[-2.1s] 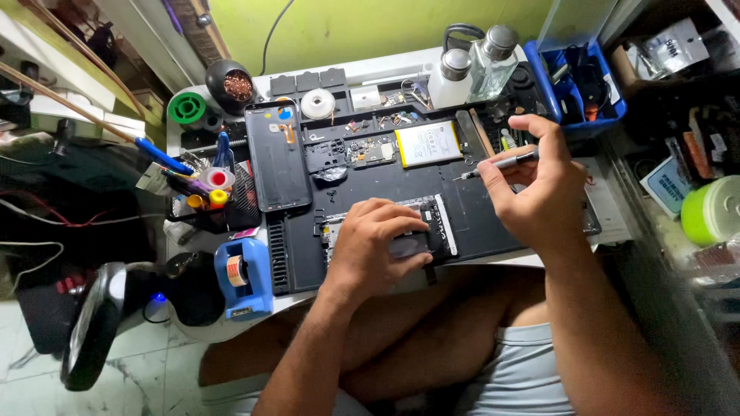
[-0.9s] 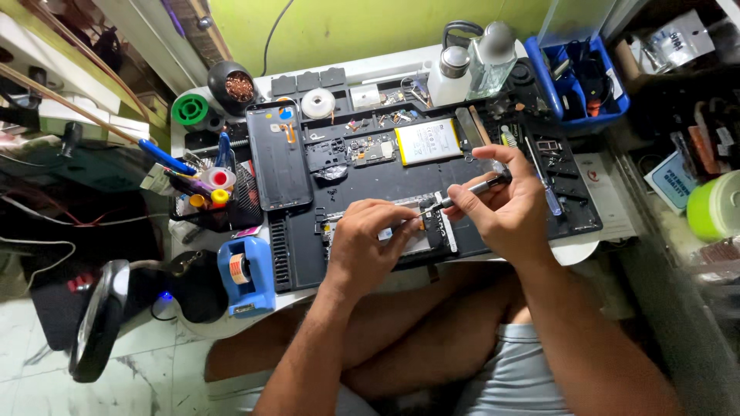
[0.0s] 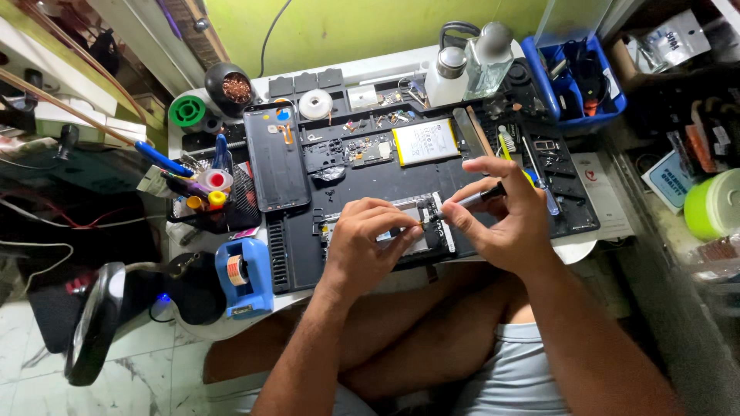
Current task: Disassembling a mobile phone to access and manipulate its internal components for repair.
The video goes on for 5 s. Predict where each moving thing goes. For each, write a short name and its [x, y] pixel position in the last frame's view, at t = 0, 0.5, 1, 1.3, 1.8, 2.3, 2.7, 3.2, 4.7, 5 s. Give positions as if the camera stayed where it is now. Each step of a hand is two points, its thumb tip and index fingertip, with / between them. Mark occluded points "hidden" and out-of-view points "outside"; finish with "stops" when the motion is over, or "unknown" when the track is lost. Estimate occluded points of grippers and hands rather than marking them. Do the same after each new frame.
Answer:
precision screwdriver: [472, 200] [470, 205] [464, 209] [458, 205] [455, 209] [451, 209] [449, 209] [447, 211] [449, 201] [504, 155]
left hand: [416, 231]/[420, 225] [423, 242]/[420, 223] stops
right hand: [449, 208]/[469, 166] [452, 208]/[458, 166] [447, 209]/[447, 174] [446, 209]/[441, 180] [442, 208]/[450, 190] [441, 211]/[448, 194] [437, 216]/[425, 187] [437, 218]/[427, 190] [447, 214]/[439, 192] [487, 152]/[514, 123]

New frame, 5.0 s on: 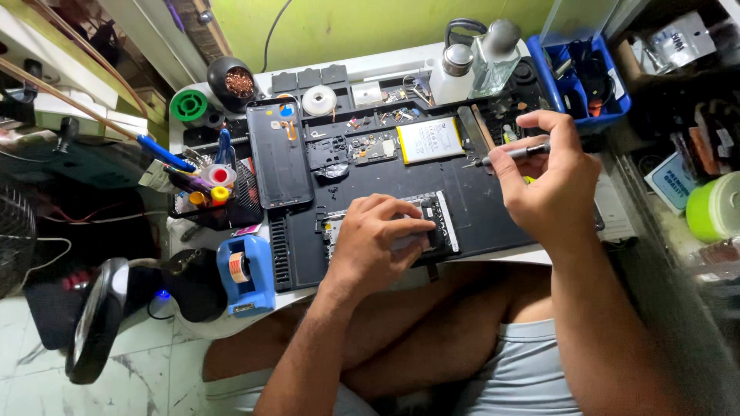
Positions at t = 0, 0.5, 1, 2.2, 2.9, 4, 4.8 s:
precision screwdriver: [512, 155] [491, 157] [471, 190] [466, 198] [466, 201] [449, 228] [449, 234]
left hand: [424, 245]/[431, 231] [422, 241]/[432, 229] [416, 222]/[420, 207] [418, 225]/[418, 222] [421, 232]/[423, 225] [422, 238]/[424, 223] [422, 239]/[422, 227]
right hand: [495, 152]/[522, 123] [475, 155]/[495, 131] [460, 182]/[478, 156] [451, 195]/[468, 166] [445, 214]/[465, 160] [448, 237]/[424, 209] [442, 243]/[433, 232]

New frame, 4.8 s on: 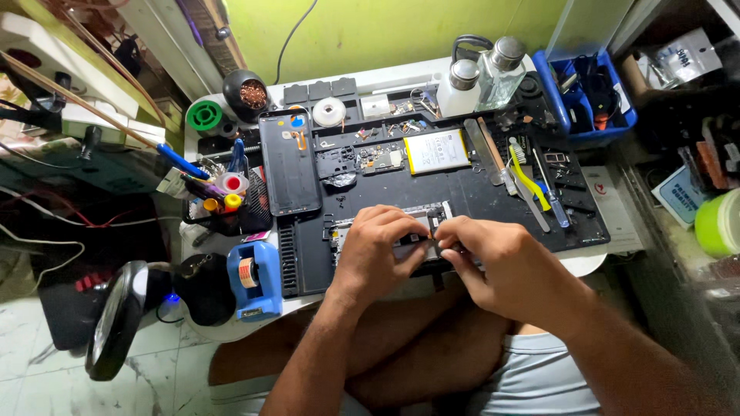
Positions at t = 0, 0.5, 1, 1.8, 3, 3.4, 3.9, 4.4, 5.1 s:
precision screwdriver: [453, 244] [450, 237] [451, 237] [447, 237] [483, 189] [469, 204] [472, 206] stops
left hand: [427, 248]/[427, 237] [427, 249]/[427, 237] [426, 249]/[426, 237] [427, 248]/[427, 236] [422, 235]/[421, 205] [418, 225]/[418, 220] [419, 227]/[417, 223] [418, 229]/[420, 225] [421, 232]/[423, 225]
right hand: [446, 253]/[438, 242] [451, 252]/[442, 234] [450, 248]/[443, 230] [443, 247]/[439, 234] [473, 188]/[500, 162] [456, 209]/[478, 176] stops

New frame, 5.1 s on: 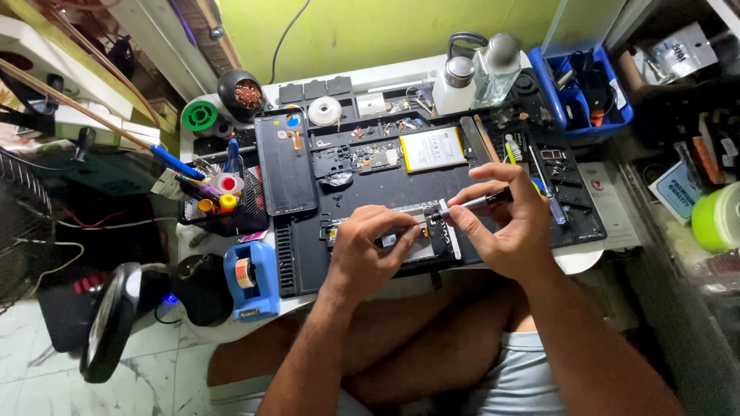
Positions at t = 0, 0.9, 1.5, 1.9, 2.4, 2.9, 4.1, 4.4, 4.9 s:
precision screwdriver: [469, 205] [480, 194] [471, 196] [455, 202] [456, 204] [452, 204] [449, 203] [464, 191] [481, 198]
left hand: [417, 230]/[419, 223] [426, 246]/[426, 226] [426, 249]/[427, 235] [426, 248]/[428, 234] [427, 249]/[428, 234] [427, 252]/[433, 220] [426, 250]/[430, 213] [427, 250]/[429, 215] [426, 241]/[428, 220]
right hand: [454, 208]/[476, 177] [462, 195]/[490, 158] [447, 201]/[465, 164] [446, 206]/[435, 186] [444, 210]/[437, 191] [440, 211]/[433, 179] [445, 212]/[434, 180] [451, 195]/[462, 137] [468, 208]/[463, 172]

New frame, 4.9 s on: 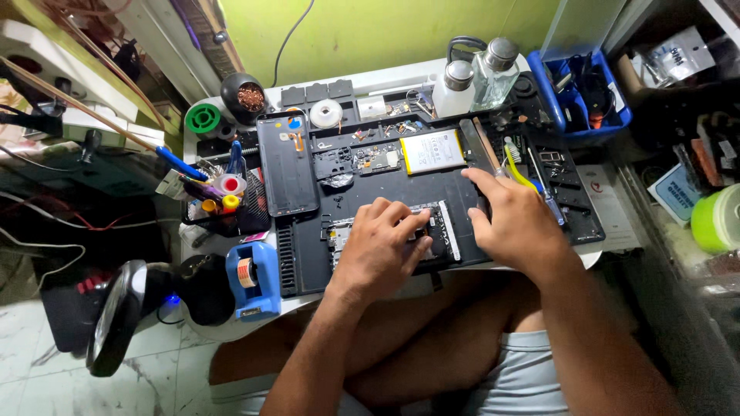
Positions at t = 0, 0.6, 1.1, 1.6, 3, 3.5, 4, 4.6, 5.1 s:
precision screwdriver: [481, 199] [462, 199] [458, 198] [458, 198] [458, 198] [458, 198] hidden hidden hidden
phone motherboard: [377, 159] [377, 159] [377, 159] [377, 159] [377, 159] [377, 159] [377, 159] [374, 160] [381, 191]
left hand: [426, 242]/[429, 220] [428, 246]/[428, 218] [412, 255]/[415, 217] [396, 263]/[394, 219] [350, 214]/[358, 204] [347, 214]/[357, 201] [346, 215]/[356, 201] [349, 216]/[358, 204] [357, 210]/[343, 176]
right hand: [469, 209]/[463, 173] [461, 207]/[452, 176] [459, 208]/[457, 172] [454, 204]/[457, 170] [452, 191]/[461, 169] [450, 193]/[459, 173] [429, 177]/[440, 155] [387, 175]/[385, 144] [389, 182]/[394, 177]

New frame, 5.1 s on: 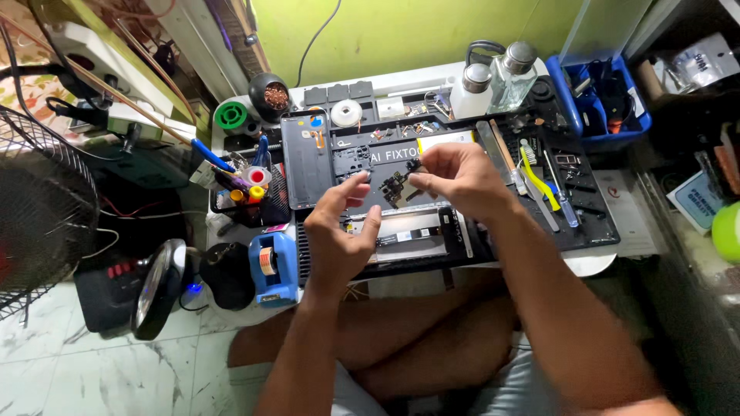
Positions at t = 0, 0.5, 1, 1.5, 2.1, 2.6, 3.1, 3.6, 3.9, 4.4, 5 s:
phone chassis with flex cable: [401, 237] [401, 237] [401, 237] [401, 237] [401, 237] [401, 237] [401, 237] [401, 239] [403, 238] [464, 163] [443, 175]
phone motherboard: [401, 187] [402, 182] [401, 214] [403, 213] [402, 212] [397, 204] [377, 189] [361, 178] [356, 181] [377, 179] [373, 186]
left hand: [376, 206]/[365, 173] [388, 200]/[384, 172] [394, 199]/[390, 185] [394, 199]/[392, 186] [396, 202]/[392, 185] [385, 193]/[380, 182] [357, 186]/[355, 178] [336, 181]/[333, 172] [331, 183]/[328, 179] [365, 187]/[354, 184] [360, 197]/[342, 172]
right hand: [407, 180]/[413, 176] [412, 174]/[421, 181] [402, 196]/[402, 192] [398, 193]/[400, 189] [397, 191]/[401, 190] [400, 180]/[402, 184] [397, 182]/[391, 188] [411, 264]/[401, 212] [421, 266]/[409, 214] [450, 188]/[487, 158] [433, 203]/[459, 163]

